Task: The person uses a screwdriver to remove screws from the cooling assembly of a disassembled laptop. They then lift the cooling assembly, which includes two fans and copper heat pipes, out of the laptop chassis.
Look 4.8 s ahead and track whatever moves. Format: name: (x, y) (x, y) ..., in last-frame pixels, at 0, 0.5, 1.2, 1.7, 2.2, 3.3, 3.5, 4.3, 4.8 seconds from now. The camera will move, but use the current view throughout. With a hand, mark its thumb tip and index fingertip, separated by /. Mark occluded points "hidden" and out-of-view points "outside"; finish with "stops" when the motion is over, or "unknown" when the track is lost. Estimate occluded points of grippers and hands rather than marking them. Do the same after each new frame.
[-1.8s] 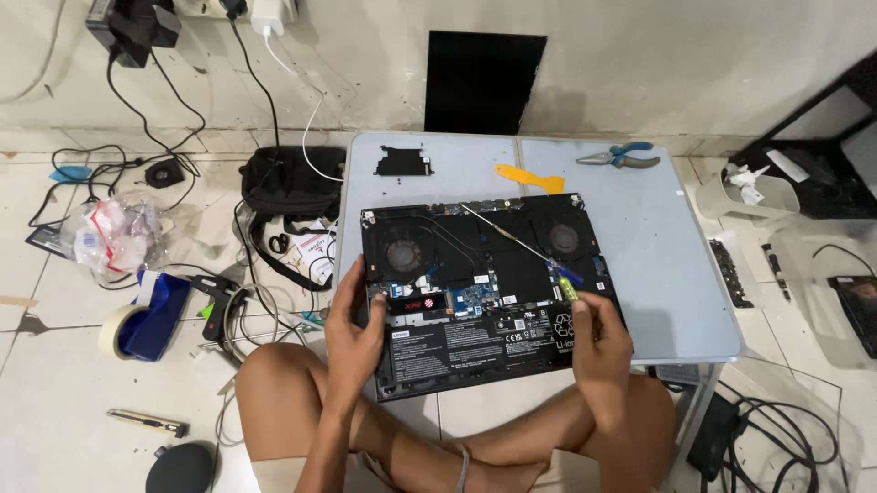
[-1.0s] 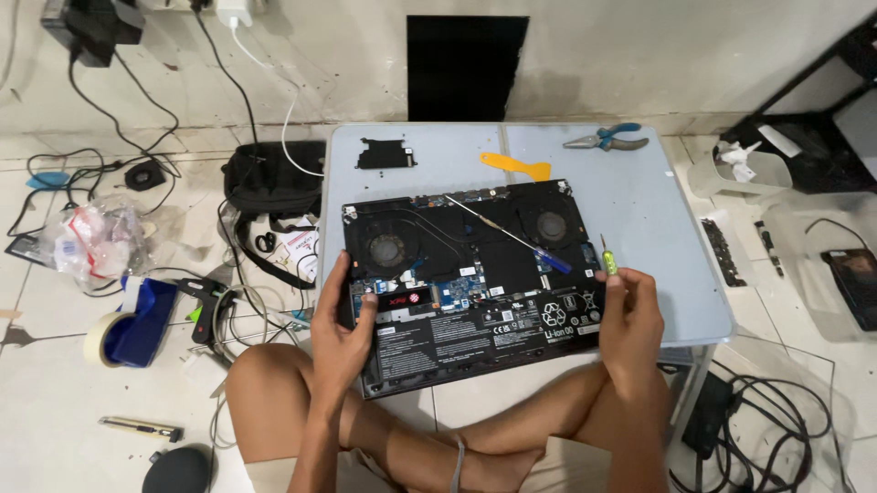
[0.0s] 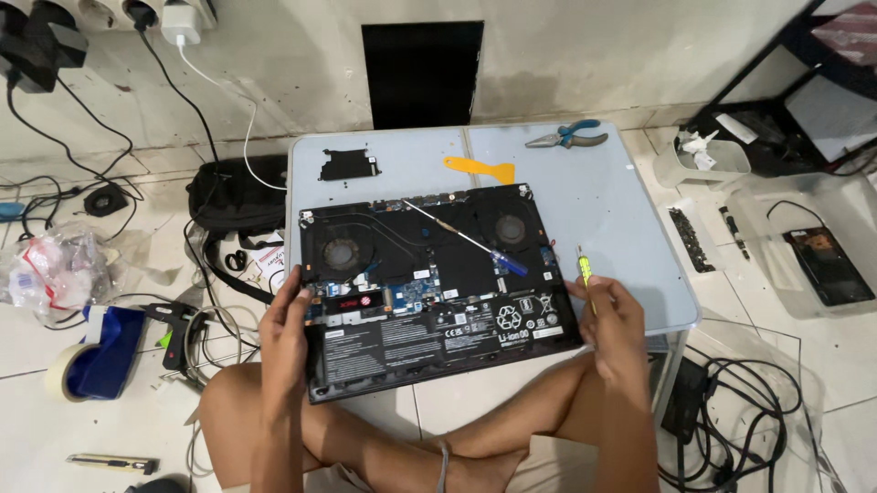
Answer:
green precision screwdriver: (585, 271) (577, 271) (532, 262) (591, 259) (543, 243) (517, 234) (515, 233) (500, 238) (493, 240)
long blue-handled screwdriver: (474, 242) (474, 242) (492, 237) (551, 232) (528, 200) stops
left hand: (307, 294)/(297, 268) (303, 291)/(287, 265) (305, 296)/(287, 263) (309, 297)/(289, 263) (404, 315)/(391, 277) (441, 366)/(417, 310) (442, 367)/(418, 312) stops
right hand: (593, 280)/(580, 281) (583, 282)/(578, 282) (515, 268)/(522, 270) (563, 267)/(581, 268) (539, 244)/(539, 242) (514, 233)/(516, 238) (508, 234)/(512, 236) (494, 233)/(516, 234) (482, 223)/(502, 231)

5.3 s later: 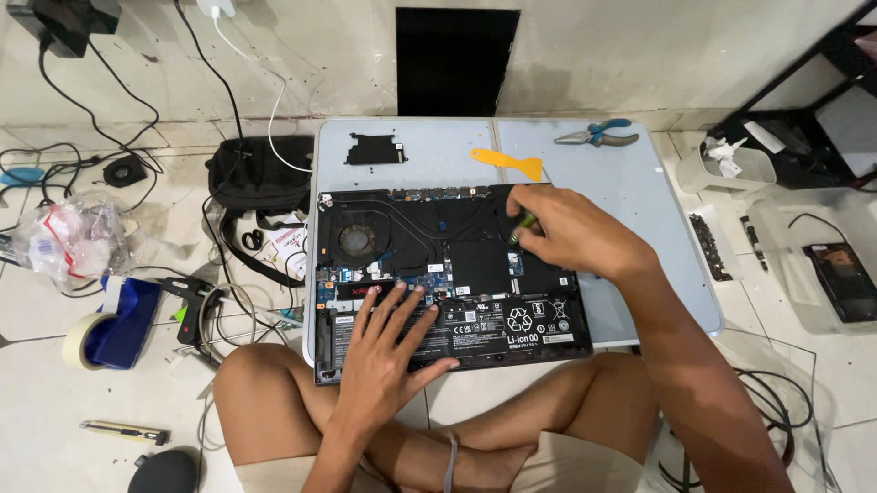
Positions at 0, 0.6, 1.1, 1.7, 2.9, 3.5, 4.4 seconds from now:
green precision screwdriver: (522, 226) (528, 225) (528, 229) (542, 229) (527, 249) (560, 250) (603, 255)
left hand: (459, 358)/(436, 311) (458, 359)/(437, 311) (457, 360)/(436, 312) (450, 333)/(440, 299) (418, 231)/(422, 231) (348, 168)/(347, 167) (428, 307)/(410, 268)
right hand: (523, 233)/(515, 220) (511, 229)/(515, 212) (525, 226)/(518, 216) (542, 228)/(537, 221) (541, 241)/(534, 230) (580, 243)/(572, 237) (608, 256)/(607, 255)

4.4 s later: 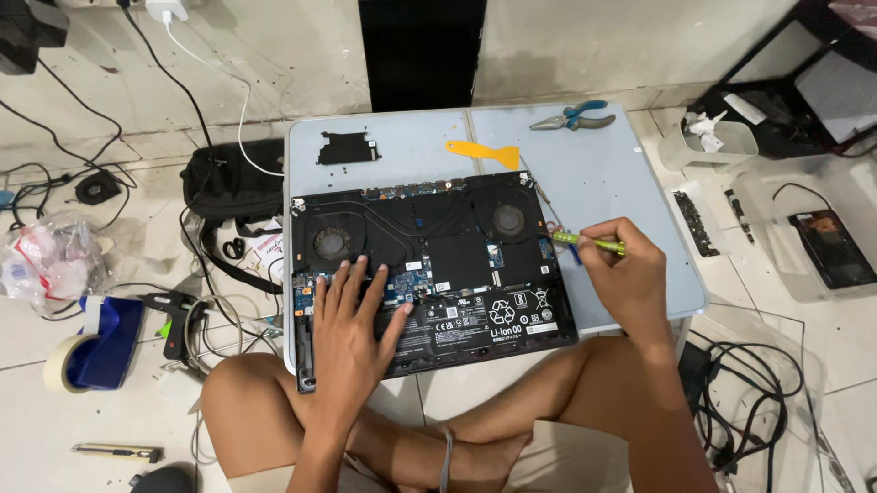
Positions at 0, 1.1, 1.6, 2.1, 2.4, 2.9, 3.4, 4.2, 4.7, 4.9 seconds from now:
green precision screwdriver: (581, 241) (558, 221) (552, 219) (553, 211) (552, 210) (551, 212) (551, 214) (557, 212) (526, 237) (514, 245)
left hand: (407, 307)/(386, 268) (404, 307)/(385, 271) (404, 308)/(385, 272) (402, 307)/(384, 273) (401, 307)/(383, 273) (401, 307)/(384, 271) (401, 307)/(383, 272) (401, 307)/(383, 271) (458, 272)/(452, 245) (451, 274)/(451, 257)
right hand: (586, 242)/(585, 241) (562, 225)/(561, 230) (554, 229)/(551, 222) (523, 215)/(546, 209) (524, 211)/(547, 211) (553, 225)/(545, 204) (554, 213)/(545, 202) (565, 207)/(555, 200) (540, 221)/(537, 210) (524, 232)/(521, 217)

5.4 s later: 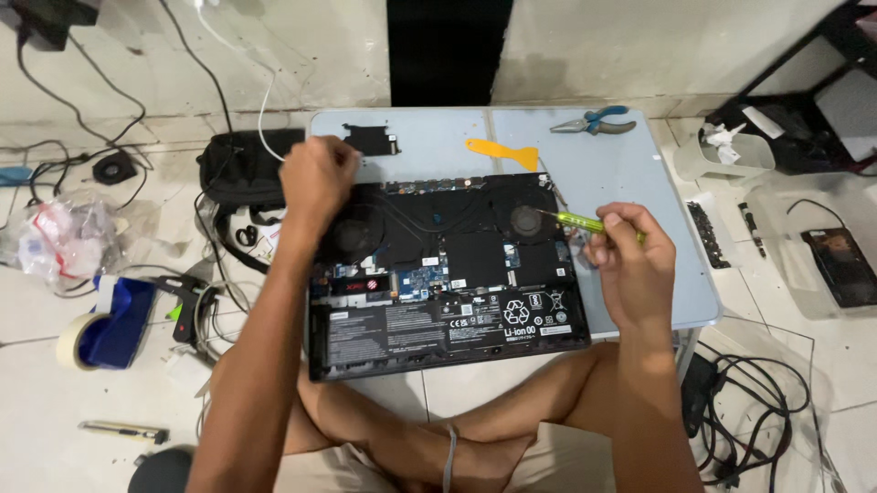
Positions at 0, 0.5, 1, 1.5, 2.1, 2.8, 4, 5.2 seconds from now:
green precision screwdriver: (586, 223) (618, 255) (630, 280) (622, 284) (603, 267) (598, 263) (601, 262) (606, 262)
left hand: (352, 156)/(348, 156) (329, 162)/(330, 159) (494, 276)/(499, 256) (514, 292)/(515, 278) stops
right hand: (607, 216)/(601, 212) (636, 256)/(627, 251) (634, 283)/(638, 276) (624, 285)/(627, 281) (598, 267)/(606, 270) (589, 268)/(584, 256) (596, 266)/(595, 245) (607, 261)/(601, 250)

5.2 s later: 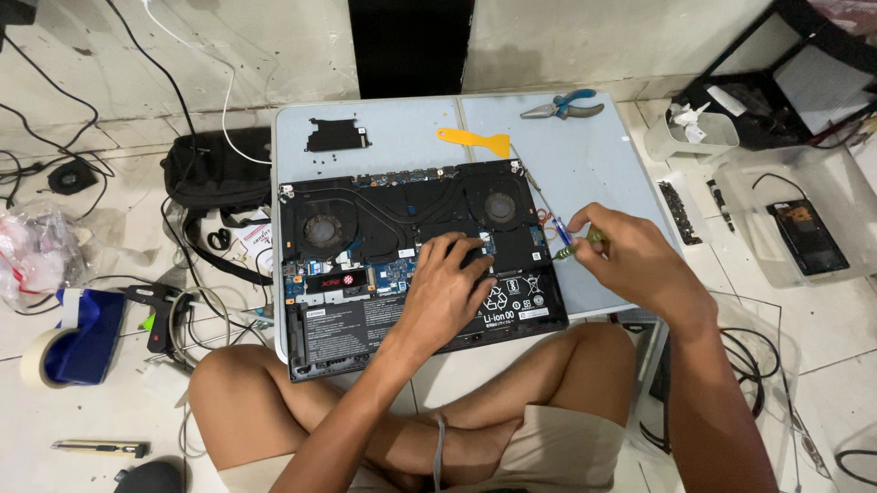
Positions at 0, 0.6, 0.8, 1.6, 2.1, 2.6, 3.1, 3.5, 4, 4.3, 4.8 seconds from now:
green precision screwdriver: (578, 245) (583, 253) (569, 255) (571, 251) (584, 236) (574, 238) (556, 238) (552, 237) (589, 223) (556, 214) (551, 212)
left hand: (491, 280)/(490, 264) (518, 272)/(513, 247) (501, 268)/(500, 253) (321, 150)/(317, 152) (320, 152)/(315, 152) (347, 220)/(346, 218) (354, 267)/(344, 257) (362, 266)/(346, 256) (347, 260)/(332, 250) (329, 259)/(292, 237) (330, 253)/(279, 237)
right hand: (580, 243)/(574, 234) (604, 247)/(595, 240) (585, 248)/(579, 241) (589, 247)/(583, 240) (599, 255)/(589, 240) (579, 253)/(562, 243) (556, 249)/(545, 239) (552, 251)/(542, 242) (568, 220)/(551, 226) (533, 218)/(532, 224) (526, 219)/(540, 220)

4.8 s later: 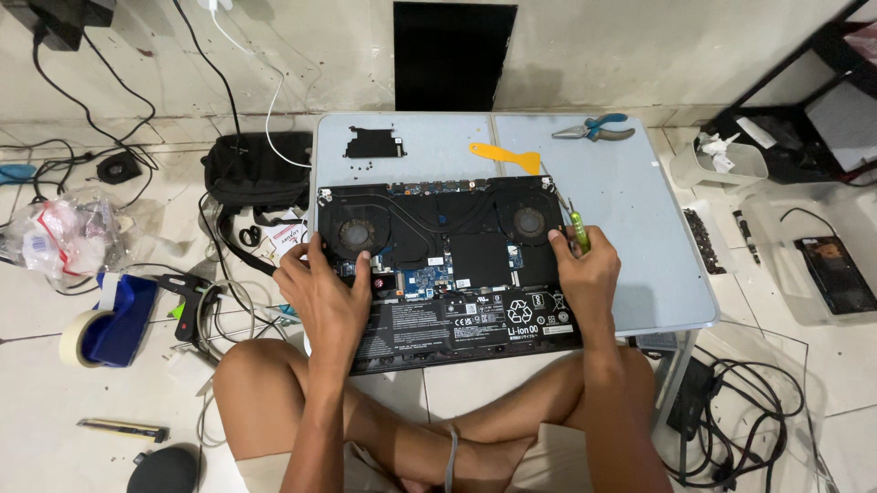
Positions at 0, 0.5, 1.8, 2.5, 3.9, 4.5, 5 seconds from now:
left hand: (364, 256)/(316, 236) (354, 261)/(316, 236) (332, 278)/(312, 236) (324, 263)/(309, 236) (321, 249)/(311, 230) stops

